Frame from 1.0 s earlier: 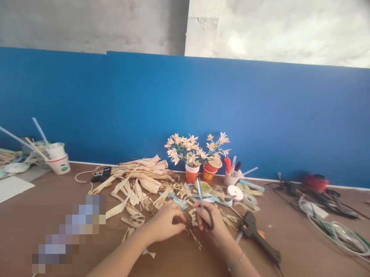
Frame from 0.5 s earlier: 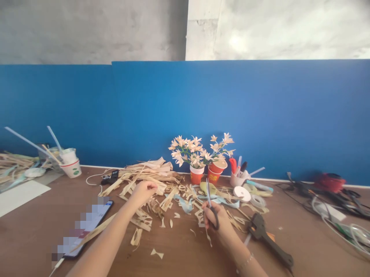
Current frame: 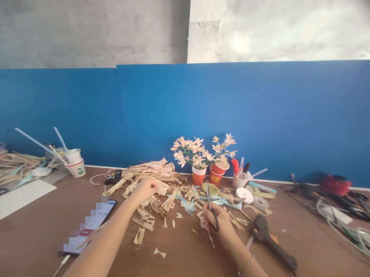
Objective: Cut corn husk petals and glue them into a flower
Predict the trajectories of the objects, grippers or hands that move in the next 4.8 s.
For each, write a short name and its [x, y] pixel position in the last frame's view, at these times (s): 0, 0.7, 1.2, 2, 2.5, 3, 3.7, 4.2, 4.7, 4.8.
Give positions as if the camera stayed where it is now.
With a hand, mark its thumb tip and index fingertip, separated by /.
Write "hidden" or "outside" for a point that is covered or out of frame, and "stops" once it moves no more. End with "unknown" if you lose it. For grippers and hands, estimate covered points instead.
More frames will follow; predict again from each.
black-handled scissors: [210, 208] [209, 210] [209, 209] [206, 214] [211, 208] [215, 208] [205, 213] [203, 214] [204, 213] [204, 211]
pale corn husk strip: [97, 232] [118, 218] [131, 211] [187, 201] [185, 208] [196, 212] [189, 187] [197, 197] stops
left hand: [157, 188]/[152, 196] [128, 214]/[133, 210] [135, 203]/[138, 203] [178, 183]/[178, 181] [177, 196]/[180, 207] [188, 210]/[192, 210] [182, 190]/[177, 200] [189, 196]/[183, 204] stops
right hand: [201, 207]/[203, 214] [199, 209]/[202, 216] [199, 210]/[202, 215] [202, 212]/[195, 214] [201, 210]/[205, 214] [205, 209]/[210, 213] [197, 216]/[198, 216] [194, 220]/[200, 223] [194, 217]/[202, 222] [194, 217]/[202, 222]

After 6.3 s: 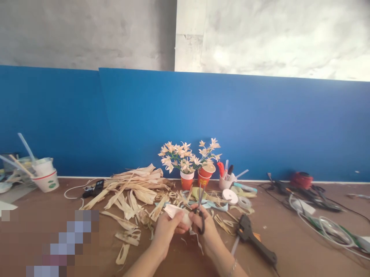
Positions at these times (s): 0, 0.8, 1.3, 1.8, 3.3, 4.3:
black-handled scissors: [200, 211] [184, 226] [185, 225] [184, 224] [184, 231] [184, 233]
pale corn husk strip: [179, 214] [168, 204] [168, 203] [167, 202] [168, 204] [166, 201]
left hand: [185, 210]/[184, 214] [170, 197]/[172, 206] [170, 196]/[173, 206] [171, 195]/[171, 202] [173, 198]/[171, 203] [170, 196]/[169, 202]
right hand: [189, 213]/[192, 209] [176, 229]/[177, 234] [177, 225]/[180, 235] [177, 228]/[183, 237] [177, 239]/[185, 246] [176, 248]/[183, 250]

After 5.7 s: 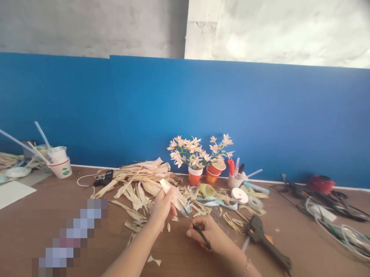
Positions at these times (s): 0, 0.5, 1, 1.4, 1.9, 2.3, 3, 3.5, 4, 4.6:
left hand: [175, 186]/[174, 194] [177, 187]/[175, 193] [177, 188]/[175, 197] [176, 189]/[175, 196] [176, 190]/[174, 190] [179, 194]/[178, 194] [181, 196]/[180, 197] [180, 197]/[179, 197] [173, 187]/[172, 188] [172, 191]/[171, 198]
right hand: [185, 234]/[192, 238] [185, 233]/[192, 236] [184, 230]/[192, 235] [184, 231]/[191, 235] [188, 238]/[192, 241] [187, 241]/[193, 243] [187, 240]/[194, 243] [190, 239]/[194, 245] [187, 238]/[192, 242] [178, 231]/[182, 236]

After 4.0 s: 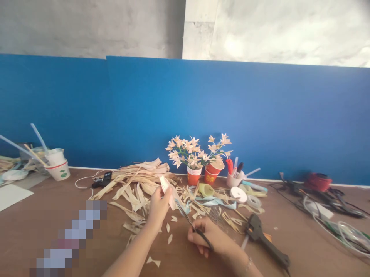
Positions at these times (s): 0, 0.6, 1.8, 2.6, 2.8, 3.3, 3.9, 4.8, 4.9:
black-handled scissors: [194, 228] [188, 228] [189, 226] [190, 228] [189, 228] [190, 230] [190, 232] stops
left hand: [172, 187]/[171, 189] [170, 191]/[170, 198] [172, 191]/[171, 199] [175, 189]/[174, 192] stops
right hand: [186, 238]/[191, 242] [177, 231]/[181, 236] [180, 227]/[186, 236] [179, 232]/[187, 241] [180, 232]/[186, 241] [179, 236]/[186, 242] [180, 239]/[185, 243] [179, 243]/[185, 246] [179, 242]/[186, 245]

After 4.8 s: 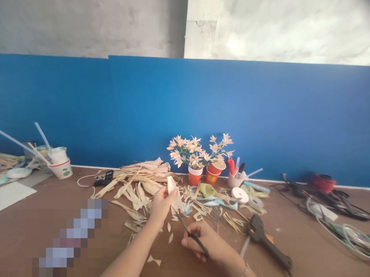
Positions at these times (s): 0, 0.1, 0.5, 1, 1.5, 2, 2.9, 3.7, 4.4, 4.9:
black-handled scissors: [190, 233] [190, 233] [190, 232] [191, 229] [192, 228] [192, 228] [193, 227] [192, 228] [193, 236] [197, 218]
pale corn husk strip: [174, 193] [174, 193] [173, 192] [169, 191] [168, 190] [169, 190] [167, 194] [168, 197] stops
left hand: [178, 189]/[176, 193] [177, 189]/[176, 192] [176, 188]/[175, 192] [174, 187]/[173, 190] [175, 188]/[173, 193] [176, 189]/[174, 193] [175, 190]/[172, 194] [177, 193]/[174, 195] [170, 194]/[169, 196] [176, 197]/[173, 196]
right hand: [180, 242]/[186, 246] [180, 242]/[187, 245] [179, 241]/[187, 245] [180, 237]/[188, 241] [181, 235]/[188, 238] [181, 235]/[188, 239] [181, 230]/[189, 236] [179, 231]/[187, 236] [188, 250]/[188, 247] [187, 223]/[190, 222]

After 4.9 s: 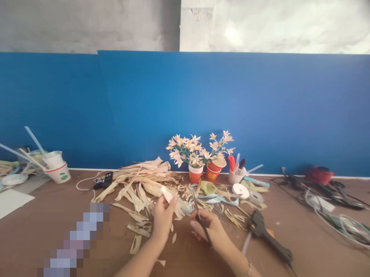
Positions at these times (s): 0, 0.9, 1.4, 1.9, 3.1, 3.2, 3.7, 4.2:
pale corn husk strip: [170, 199] [164, 193] [183, 199] [190, 203] [187, 203] [188, 204] [191, 212] [188, 222]
left hand: [178, 197]/[174, 195] [170, 190]/[167, 192] [187, 207]/[185, 205] [193, 211]/[191, 214] [193, 211]/[192, 216] [194, 214]/[192, 217] [193, 211]/[190, 216] [196, 223]/[197, 219]
right hand: [189, 223]/[192, 221] [188, 224]/[188, 224] [187, 217]/[190, 218] [191, 216]/[193, 222] [191, 215]/[194, 222] [190, 214]/[194, 220] [194, 213]/[198, 219] [191, 221]/[195, 224]

